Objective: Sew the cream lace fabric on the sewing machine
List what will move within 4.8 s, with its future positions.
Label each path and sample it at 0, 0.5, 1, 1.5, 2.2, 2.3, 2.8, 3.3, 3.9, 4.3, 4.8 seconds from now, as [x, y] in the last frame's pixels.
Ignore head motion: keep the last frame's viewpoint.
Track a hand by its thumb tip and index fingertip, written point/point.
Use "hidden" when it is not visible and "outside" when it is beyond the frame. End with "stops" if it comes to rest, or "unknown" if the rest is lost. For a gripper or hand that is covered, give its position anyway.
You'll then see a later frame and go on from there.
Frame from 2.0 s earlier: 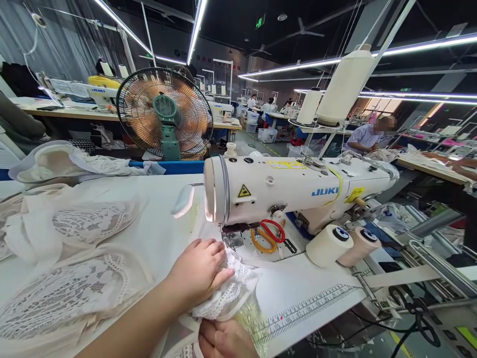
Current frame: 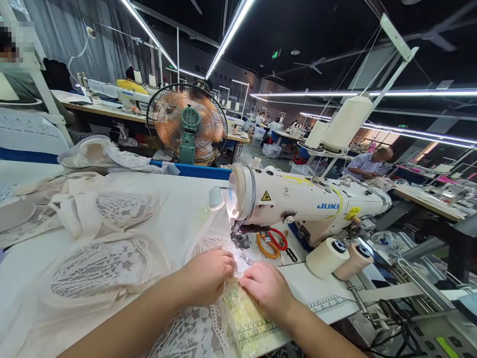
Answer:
cream lace bra piece: [212, 312] [228, 246] [239, 257] [214, 294] [214, 276] [214, 275] [208, 275] [216, 287] [219, 286] [221, 285] [223, 283]
right hand: [243, 283]/[244, 289] [235, 278]/[239, 280] [239, 276]/[244, 278] [243, 279]/[236, 274] [246, 280]/[235, 275] [246, 280]/[236, 274] [240, 290]/[236, 263] [234, 290]/[232, 296] [235, 294]/[231, 267] [240, 286]/[233, 264] [241, 281]/[234, 259]

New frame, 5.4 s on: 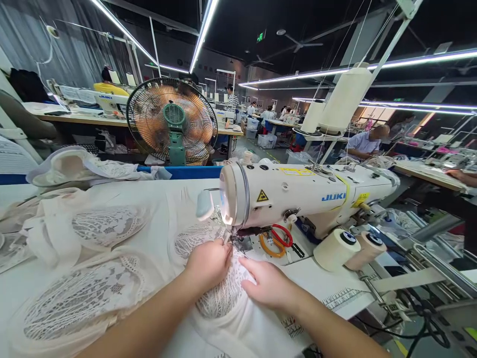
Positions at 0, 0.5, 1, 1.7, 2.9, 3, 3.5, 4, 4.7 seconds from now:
cream lace bra piece: [225, 290] [223, 279] [223, 270] [217, 256] [223, 250] [223, 250] [216, 237] [211, 227] [211, 224]
left hand: [229, 250]/[226, 256] [221, 245]/[223, 248] [214, 293]/[213, 243] [207, 256]/[211, 223] [245, 326]/[249, 295] [247, 329]/[249, 296] [240, 311]/[242, 286] [231, 284]/[238, 275] [230, 275]/[237, 265]
right hand: [243, 283]/[237, 259] [252, 291]/[250, 295] [247, 285]/[242, 274] [234, 283]/[236, 253] [266, 315]/[264, 312] [264, 311]/[261, 308] [250, 291]/[248, 286] [245, 282]/[245, 274] [247, 286]/[242, 272]

